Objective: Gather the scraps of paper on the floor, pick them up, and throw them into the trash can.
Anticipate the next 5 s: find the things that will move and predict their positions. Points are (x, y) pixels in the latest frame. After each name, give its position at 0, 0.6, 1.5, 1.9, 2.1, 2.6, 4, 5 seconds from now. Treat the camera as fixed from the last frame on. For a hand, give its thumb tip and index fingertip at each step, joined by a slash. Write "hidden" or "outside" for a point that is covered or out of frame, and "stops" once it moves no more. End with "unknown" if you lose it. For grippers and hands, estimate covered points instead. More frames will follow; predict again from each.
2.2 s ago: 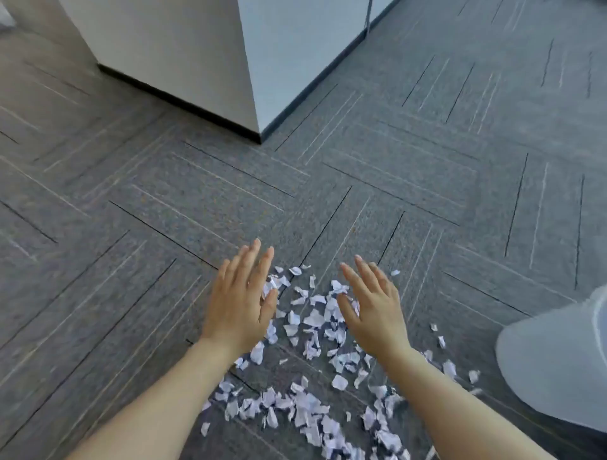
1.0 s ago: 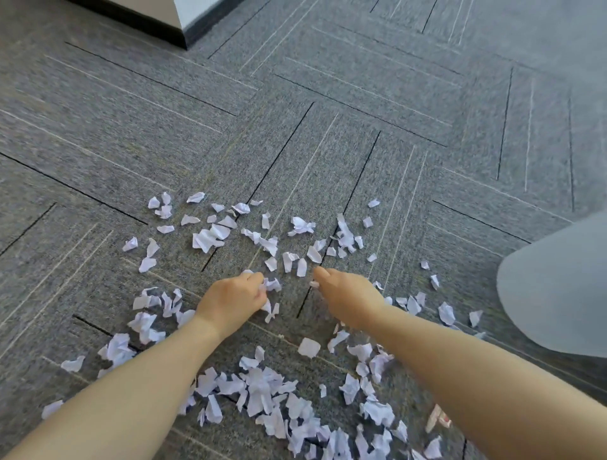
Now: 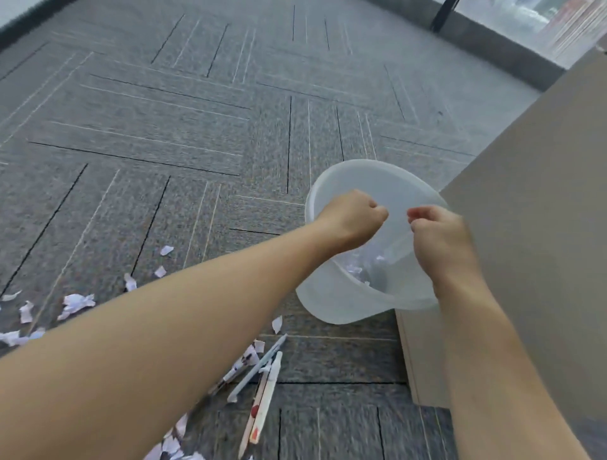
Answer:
white paper scraps: (365, 256) (130, 448) (130, 448) (104, 352) (136, 354) (145, 397) (393, 235) outside
left hand: (379, 210)/(370, 229) (89, 291)/(110, 287) outside (2, 362)/(21, 334) (61, 410)/(48, 357) outside/(54, 404) (383, 198)/(377, 214) (41, 346)/(56, 330)
right hand: (416, 222)/(402, 210) (168, 300)/(163, 281) (129, 279)/(139, 250) (70, 371)/(60, 352) (94, 379)/(95, 336) (89, 447)/(82, 388) (399, 210)/(400, 235) (145, 315)/(151, 287)

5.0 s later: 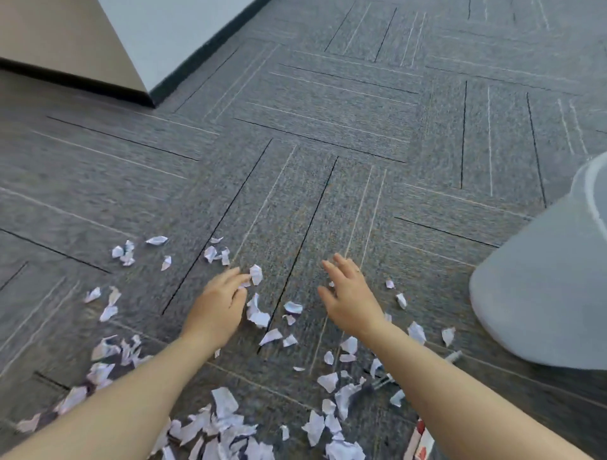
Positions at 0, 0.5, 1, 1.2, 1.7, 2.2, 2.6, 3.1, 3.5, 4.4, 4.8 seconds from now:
white paper scraps: (256, 389) (256, 389) (256, 389) (224, 366) (205, 355) (229, 365) (238, 404) (238, 371) (255, 316) outside (327, 417)
left hand: (241, 287)/(248, 276) (162, 270)/(145, 245) (153, 259)/(152, 235) (154, 272)/(170, 255) (119, 282)/(118, 262) (170, 309)/(181, 285) (149, 406)/(160, 367) (187, 394)/(180, 388) (195, 331)/(178, 354) outside outside
right hand: (320, 284)/(324, 258) (240, 288)/(242, 255) (193, 263)/(195, 231) (196, 290)/(189, 268) (163, 270)/(158, 246) (199, 308)/(201, 281) (204, 443)/(193, 376) (204, 392)/(205, 379) (236, 328)/(237, 333) outside outside

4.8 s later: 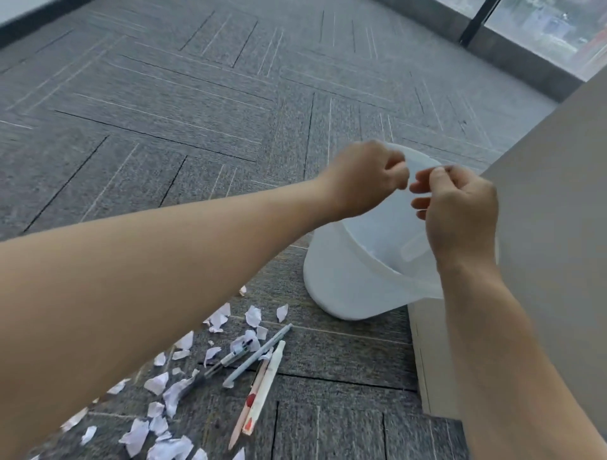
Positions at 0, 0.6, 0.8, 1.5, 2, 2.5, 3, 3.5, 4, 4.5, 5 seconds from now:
white paper scraps: (171, 398) (171, 398) (130, 447) outside (149, 454) (146, 372) (407, 141) (187, 429) (187, 429) outside outside
left hand: (400, 165)/(397, 185) (115, 317)/(127, 286) (95, 343)/(110, 303) outside/(103, 442) outside/(120, 442) (102, 365)/(86, 390) (377, 122)/(359, 143) (395, 161)/(394, 174) (76, 295)/(97, 297) outside outside
right hand: (439, 170)/(412, 178) (213, 300)/(216, 270) (192, 314)/(207, 284) outside/(122, 440) (144, 448)/(148, 433) (177, 361)/(186, 367) (428, 158)/(411, 170) (426, 179)/(413, 193) (119, 321)/(117, 312) outside outside

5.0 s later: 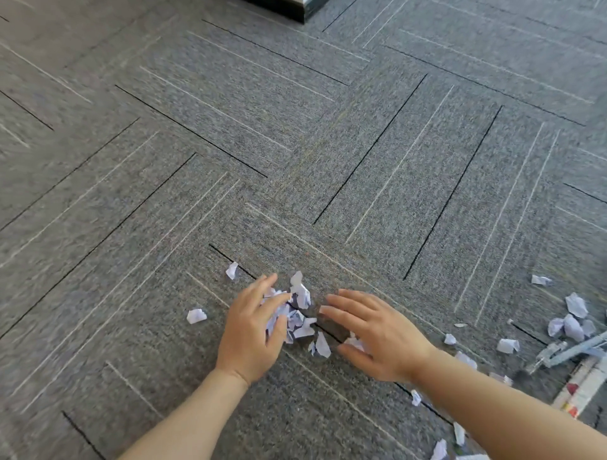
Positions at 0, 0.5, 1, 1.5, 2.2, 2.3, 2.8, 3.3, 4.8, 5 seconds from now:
white paper scraps: (292, 318) (283, 310) (298, 309) (328, 270) outside outside (457, 374) (457, 374) (458, 409) (448, 399)
left hand: (283, 312)/(287, 293) (278, 299)/(263, 266) (290, 314)/(287, 297) (327, 270)/(312, 287) outside outside outside (451, 287)/(441, 264) (465, 459)/(488, 392) (462, 456)/(479, 379)
right hand: (336, 342)/(323, 304) (282, 328)/(281, 276) (304, 330)/(312, 309) (381, 265)/(386, 274) outside outside outside (541, 299)/(552, 273) (472, 458)/(505, 405) (464, 439)/(490, 393)

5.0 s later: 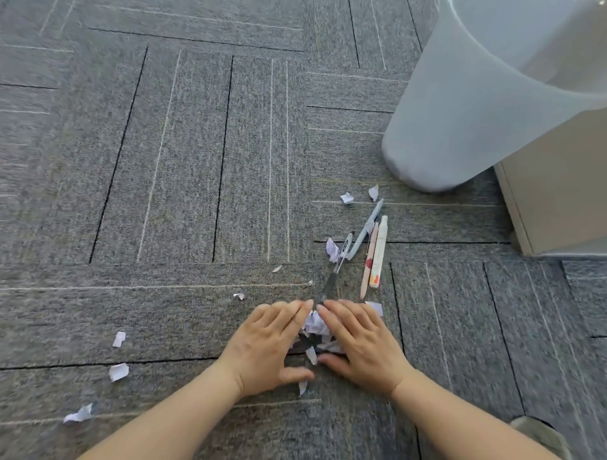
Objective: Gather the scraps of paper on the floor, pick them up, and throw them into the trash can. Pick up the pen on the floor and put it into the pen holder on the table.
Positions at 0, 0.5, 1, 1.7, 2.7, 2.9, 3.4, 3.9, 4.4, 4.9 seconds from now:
white paper scraps: (315, 327) (314, 305) (396, 96) (363, 239) (345, 246) (340, 242) (338, 244) (343, 240) (358, 190) (372, 181)
light blue pen: (365, 230) (365, 230) (365, 230) (365, 230) (365, 230) (365, 230) (368, 224) (362, 216) (357, 219) (357, 219)
black and clear pen: (337, 267) (337, 267) (337, 267) (337, 267) (337, 267) (337, 267) (337, 267) (335, 263) (334, 255) (334, 255)
left hand: (315, 374)/(306, 303) (308, 301)/(297, 304) (368, 90)/(364, 119) outside/(525, 13) (329, 248)/(330, 241) (320, 248)/(321, 249) (323, 255)/(337, 229) (329, 250)/(327, 247) (337, 201)/(331, 201) (355, 197)/(351, 196)
right hand: (317, 357)/(319, 307) (331, 305)/(330, 302) (473, 50)/(466, 71) outside (366, 219)/(370, 222) (368, 226)/(370, 228) (353, 253)/(357, 249) (350, 247)/(348, 247) (390, 187)/(379, 177) (376, 187)/(377, 191)

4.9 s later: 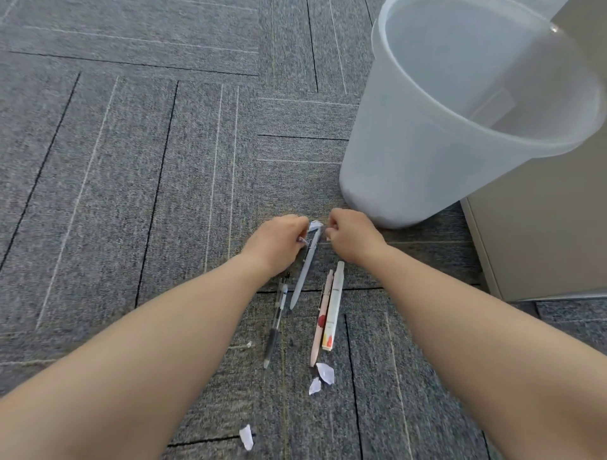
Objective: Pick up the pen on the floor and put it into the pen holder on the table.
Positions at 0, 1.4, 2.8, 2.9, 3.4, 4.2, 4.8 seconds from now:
white paper scraps: (313, 229) (147, 333) (87, 393) (67, 399) outside outside outside
left hand: (305, 240)/(299, 239) (177, 309)/(184, 310) (143, 353)/(138, 365) (125, 355)/(121, 368) outside outside (155, 447)/(159, 449)
right hand: (330, 226)/(331, 230) (241, 343)/(251, 337) (218, 328)/(215, 335) (206, 346)/(205, 348) (8, 433)/(7, 415) outside (232, 375)/(219, 389)

